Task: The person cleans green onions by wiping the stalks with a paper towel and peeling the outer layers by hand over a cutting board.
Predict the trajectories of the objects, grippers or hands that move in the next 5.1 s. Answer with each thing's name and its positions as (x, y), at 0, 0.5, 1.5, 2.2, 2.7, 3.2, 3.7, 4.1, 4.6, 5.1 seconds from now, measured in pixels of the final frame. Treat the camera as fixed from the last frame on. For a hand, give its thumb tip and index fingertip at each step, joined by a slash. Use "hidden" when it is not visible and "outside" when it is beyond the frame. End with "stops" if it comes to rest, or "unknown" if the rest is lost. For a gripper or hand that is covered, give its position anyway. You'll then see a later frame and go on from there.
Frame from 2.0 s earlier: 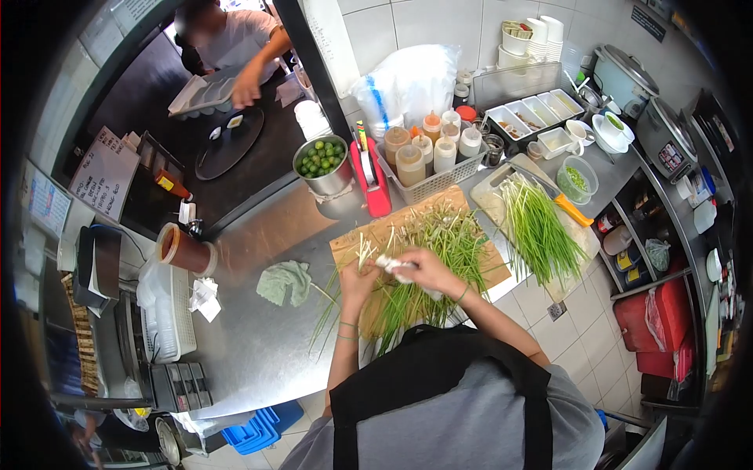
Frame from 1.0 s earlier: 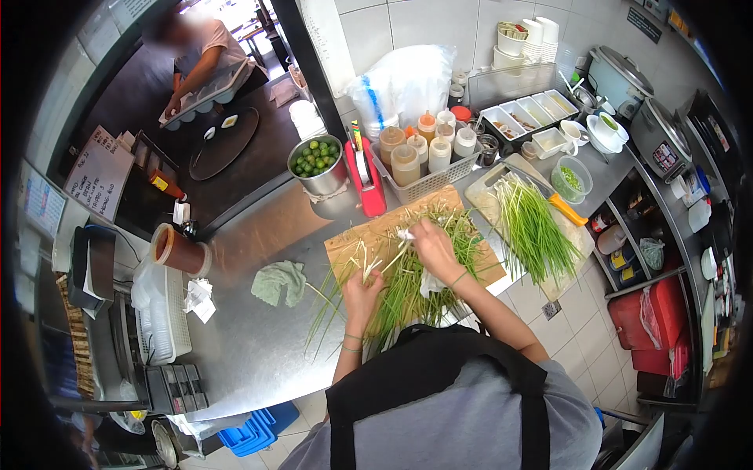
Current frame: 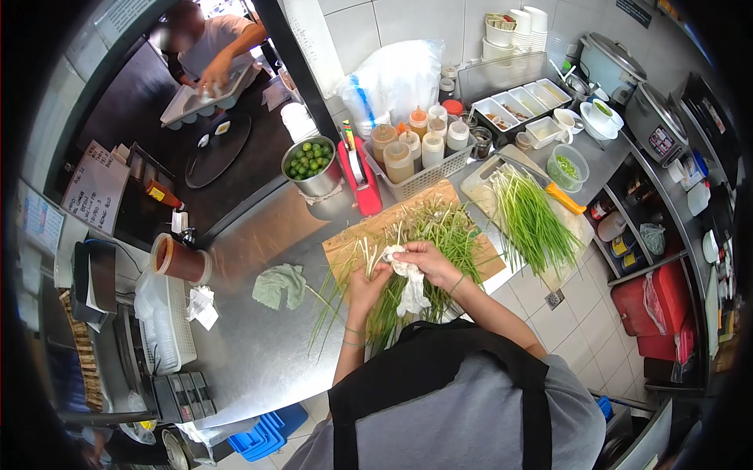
crumpled white paper towel: (408, 282) (418, 283) (413, 253) (407, 261) (408, 263) (411, 262) (435, 232) (411, 268) (396, 273) (402, 275)
small bunch of green onions: (367, 270) (369, 270) (369, 270) (373, 265) (371, 265) (373, 266) (371, 272) (371, 265) (354, 237) (265, 243)
left hand: (389, 270)/(388, 268) (389, 270)/(387, 269) (387, 270)/(387, 270) (391, 264)/(389, 261) (387, 265)/(386, 264) (392, 266)/(392, 266) (389, 274)/(389, 275) (388, 264)/(388, 263) (372, 228)/(374, 228) (274, 217)/(285, 214)
right hand: (396, 256)/(394, 256) (396, 259)/(401, 260) (412, 232)/(410, 231) (403, 239)/(402, 240) (399, 245)/(400, 247) (401, 240)/(407, 245) (445, 201)/(446, 206) (400, 255)/(395, 253) (384, 258)/(390, 257) (393, 261)/(396, 263)

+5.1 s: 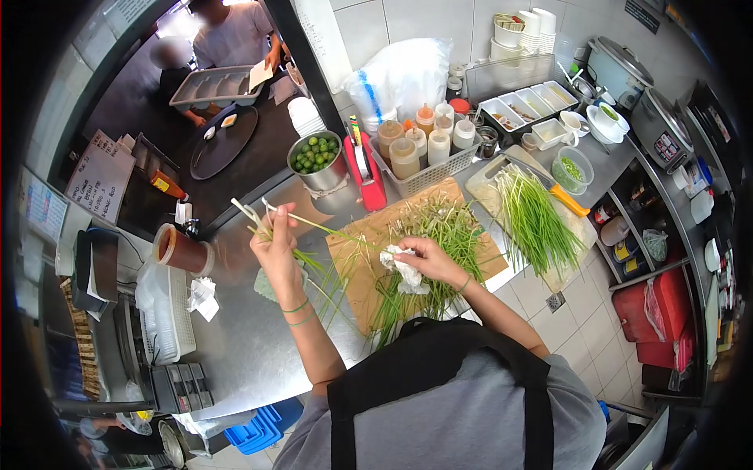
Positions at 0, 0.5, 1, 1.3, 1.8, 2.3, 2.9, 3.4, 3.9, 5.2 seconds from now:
crumpled white paper towel: (405, 270) (446, 247) (443, 249) (436, 256) (407, 275) (425, 254) (441, 250) (402, 280) (398, 273) (447, 240)
small bunch of green onions: (269, 234) (261, 276) (376, 248) (357, 252) (359, 255) (353, 263) (337, 256) (355, 246) (356, 241) (331, 295)
left hand: (279, 208)/(290, 205) (250, 254)/(263, 257) (387, 254)/(381, 255) (375, 254)/(371, 255) (383, 254)/(382, 254) (368, 270)/(368, 268) (359, 253)/(359, 253) (375, 236)/(380, 237) (375, 230)/(383, 233) (343, 298)/(336, 297)
right hand: (396, 257)/(399, 258) (440, 229)/(436, 226) (436, 234)/(439, 229) (428, 240)/(431, 234) (390, 258)/(391, 256) (423, 229)/(425, 222) (432, 230)/(435, 223) (390, 259)/(395, 261) (387, 249)/(387, 253) (452, 217)/(454, 216)

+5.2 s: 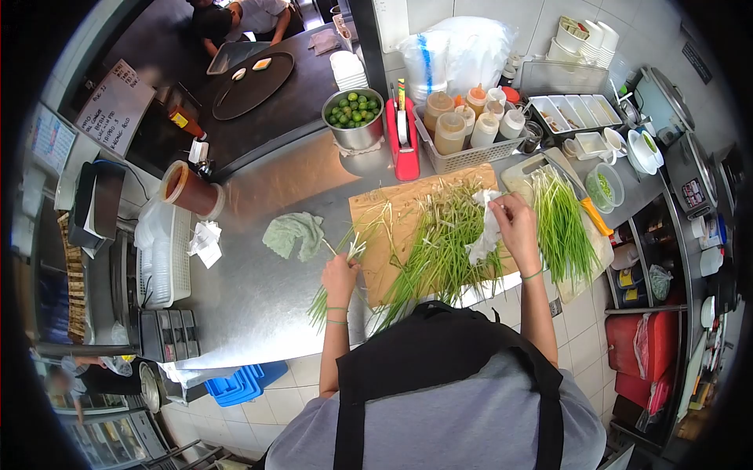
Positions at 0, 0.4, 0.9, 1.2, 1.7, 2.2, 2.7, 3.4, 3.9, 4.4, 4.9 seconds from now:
crumpled white paper towel: (485, 229) (489, 210) (484, 215) (486, 215) (488, 215) (494, 219) (495, 217) (442, 234) (445, 248) (435, 250) (441, 252)
small bunch of green onions: (346, 261) (345, 247) (412, 221) (416, 227) (396, 218) (377, 223) (388, 217) (408, 220) (410, 227) (409, 224) (400, 227)
left hand: (358, 266)/(351, 263) (357, 251)/(351, 248) (420, 228)/(415, 226) (423, 237)/(412, 233) (405, 227)/(398, 222) (387, 229)/(381, 225) (395, 220)/(386, 218) (428, 228)/(422, 228) (430, 235)/(426, 233) (425, 224)/(419, 219) (421, 222)/(421, 218)
right hand: (495, 206)/(497, 206) (507, 196)/(502, 201) (505, 200)/(501, 202) (506, 201)/(501, 203) (509, 199)/(505, 200) (516, 202)/(512, 205) (515, 200)/(512, 202) (451, 209)/(441, 208) (443, 222)/(436, 220) (439, 229)/(435, 227) (440, 233)/(432, 223)

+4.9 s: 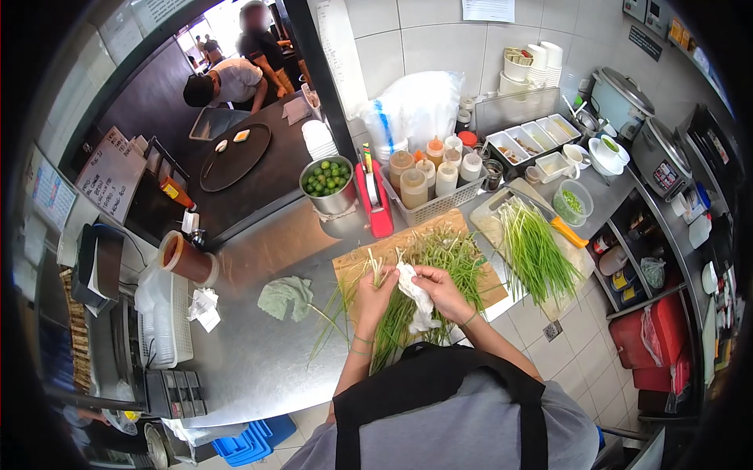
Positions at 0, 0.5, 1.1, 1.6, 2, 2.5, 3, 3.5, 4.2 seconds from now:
crumpled white paper towel: (416, 296) (429, 287) (433, 279) (427, 302) (429, 285) (431, 306) (455, 282) (450, 286) (434, 292)
small bunch of green onions: (378, 280) (369, 279) (389, 283) (388, 286) (378, 279) (354, 283) (334, 295) (386, 277) (379, 292)
left hand: (396, 273)/(395, 269) (392, 274)/(389, 270) (408, 290)/(403, 288) (411, 289)/(407, 287) (405, 277)/(404, 277) (356, 259)/(358, 259) (335, 278)/(341, 270) (401, 283)/(397, 283) (399, 295)/(397, 294)
right hand: (413, 280)/(405, 272) (426, 271)/(419, 265) (429, 258)/(428, 263) (415, 275)/(415, 275) (420, 276)/(416, 273) (415, 296)/(418, 295) (446, 267)/(444, 261) (442, 269)/(441, 262) (420, 269)/(421, 271)

